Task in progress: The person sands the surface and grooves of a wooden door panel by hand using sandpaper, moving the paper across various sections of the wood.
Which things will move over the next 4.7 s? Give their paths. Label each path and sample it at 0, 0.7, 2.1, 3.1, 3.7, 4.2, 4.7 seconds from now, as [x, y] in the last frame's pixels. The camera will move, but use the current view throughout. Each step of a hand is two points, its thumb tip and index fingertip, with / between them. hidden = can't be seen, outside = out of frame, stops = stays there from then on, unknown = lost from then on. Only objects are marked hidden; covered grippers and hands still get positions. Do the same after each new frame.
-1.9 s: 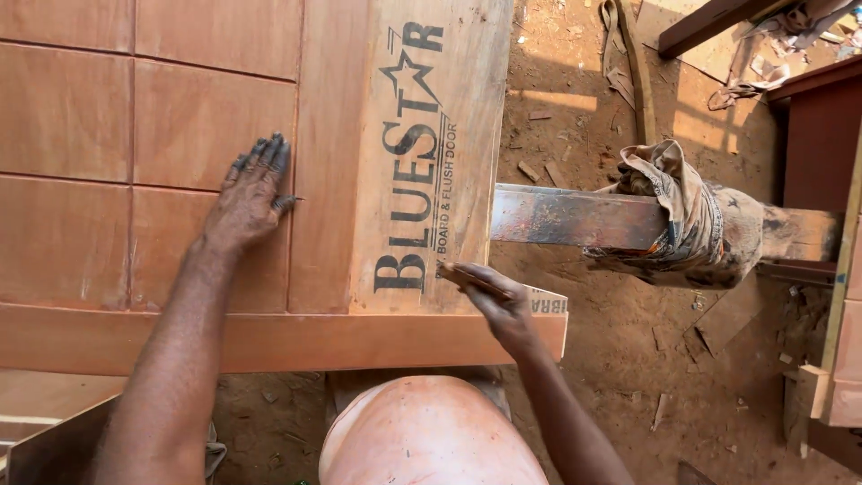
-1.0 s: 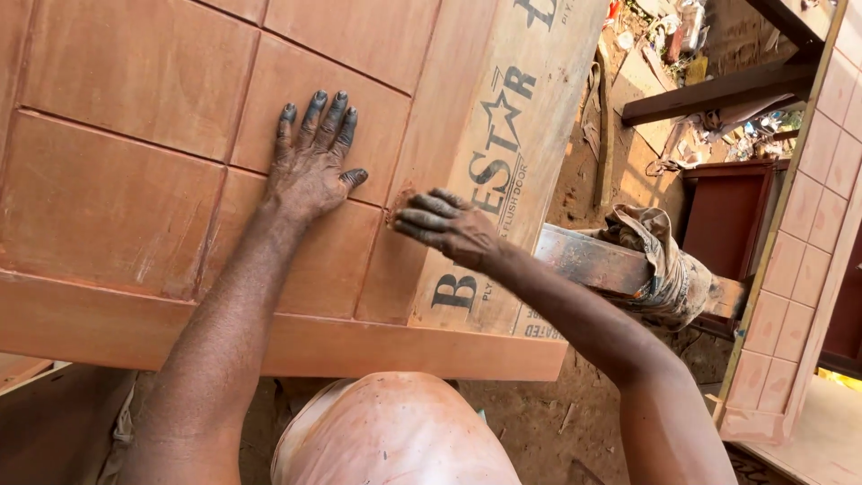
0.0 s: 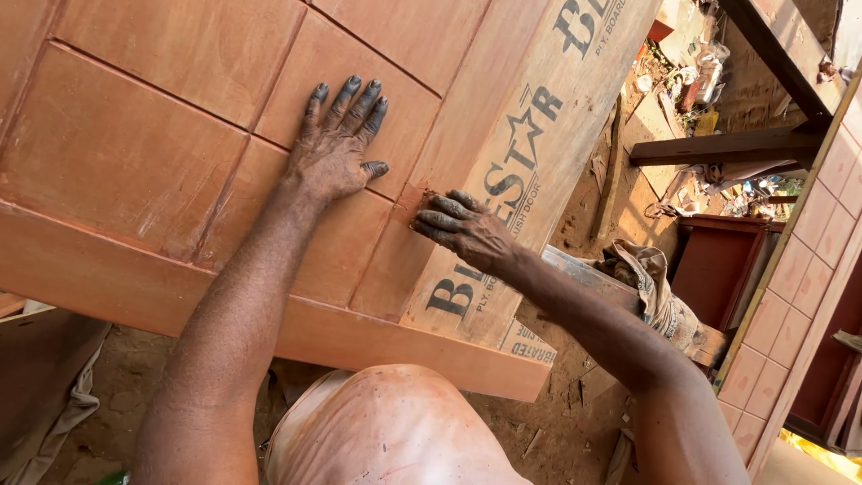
small flat orange-stained sanding piece: [426, 212] [405, 256] [416, 207] [407, 240] [410, 268] [467, 128] [491, 69]
right hand: [444, 237]/[408, 223] [424, 281]/[395, 252] [441, 224]/[405, 214] [431, 263]/[397, 245] [433, 277]/[405, 258] [495, 152]/[464, 133] [509, 80]/[484, 62]

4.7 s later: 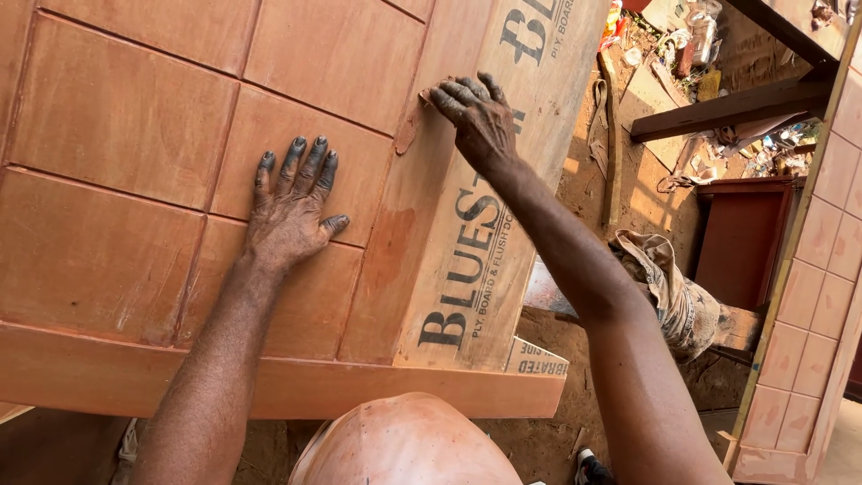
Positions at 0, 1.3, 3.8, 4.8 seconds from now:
small flat orange-stained sanding piece: [439, 94] [446, 22] [468, 438] [541, 441]
left hand: [345, 220]/[330, 155] [345, 219]/[330, 152] [511, 346]/[530, 307] [515, 365]/[535, 331]
right hand: [460, 102]/[431, 89] [464, 27]/[441, 13] [458, 451]/[462, 433] [535, 456]/[548, 432]

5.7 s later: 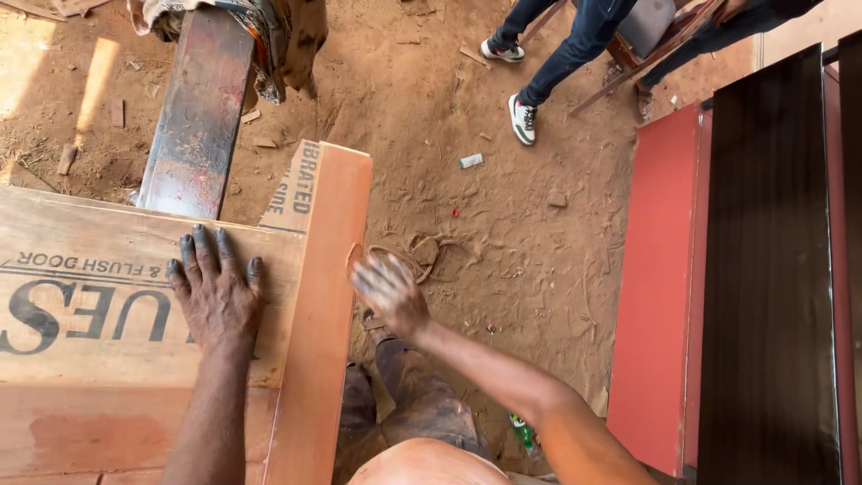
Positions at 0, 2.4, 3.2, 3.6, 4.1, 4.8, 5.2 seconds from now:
small flat orange-stained sanding piece: [366, 271] [382, 260] [361, 222] [346, 374] [346, 410] [336, 426] outside
left hand: [257, 257]/[216, 229] outside outside outside outside outside outside
right hand: [374, 284]/[349, 274] [385, 272]/[380, 248] [385, 229]/[353, 220] [371, 377]/[336, 366] [377, 419]/[336, 415] [359, 430]/[323, 417] outside

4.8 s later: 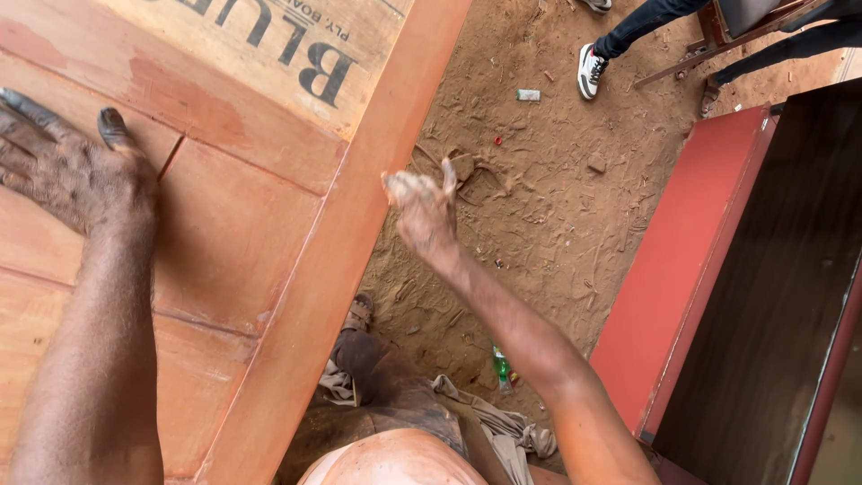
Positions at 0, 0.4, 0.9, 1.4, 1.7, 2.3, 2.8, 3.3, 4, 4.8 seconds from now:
small flat orange-stained sanding piece: [395, 189] [354, 312] [362, 317] [345, 299] [301, 418] [298, 459] [295, 424] [322, 382] [291, 427] outside
left hand: [107, 104]/outside [112, 110]/[3, 101] [115, 269]/[46, 207] [112, 308]/[54, 265] [106, 314]/[48, 264] [102, 310]/[40, 264] [99, 315]/[43, 261] [107, 318]/[48, 262] [97, 321]/[34, 272] [93, 323]/[41, 273]
right hand: [414, 201]/[385, 175] [366, 326]/[342, 300] [374, 324]/[350, 306] [367, 318]/[335, 286] [314, 433]/[288, 403] [301, 480]/[286, 462] [302, 454]/[285, 415] [311, 400]/[337, 367] [317, 446]/[282, 417] outside

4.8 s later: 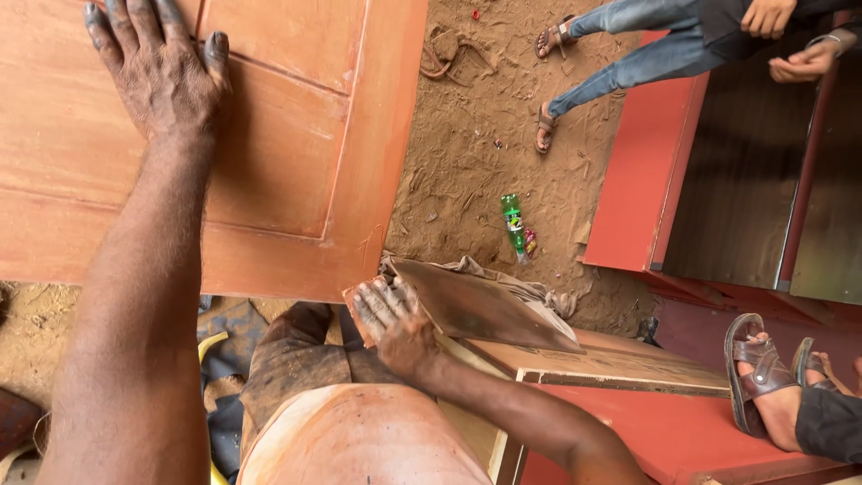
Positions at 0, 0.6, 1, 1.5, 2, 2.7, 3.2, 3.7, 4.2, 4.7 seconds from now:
small flat orange-stained sanding piece: [366, 304] [361, 271] [336, 273] [342, 258] [365, 216] [372, 237] [355, 244] [411, 260] [384, 277] [404, 279]
left hand: [218, 30]/outside [219, 25]/outside [217, 19]/outside [221, 28]/outside [220, 27]/outside [219, 33]/outside [220, 27]/outside [220, 26]/outside [219, 31]/[174, 7] unknown
right hand: [376, 325]/[358, 296] [371, 283]/[349, 260] [341, 293]/[328, 262] [339, 282]/[333, 252] [367, 238]/[353, 212] [371, 249]/[344, 249] [368, 255]/[337, 253] [416, 277]/[390, 264] [388, 300]/[374, 279] [401, 305]/[399, 274]

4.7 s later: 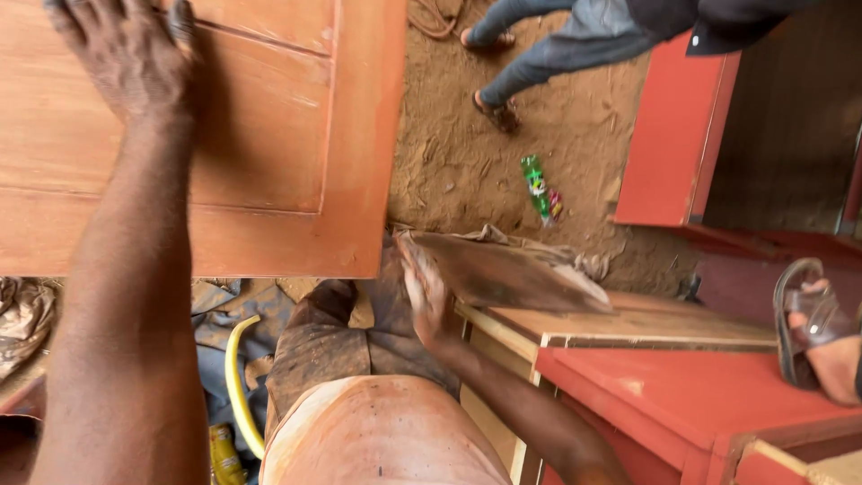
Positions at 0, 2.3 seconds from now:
small flat orange-stained sanding piece: [405, 251] [362, 253]
right hand: [405, 277]/[400, 247] [384, 281]/[351, 242]

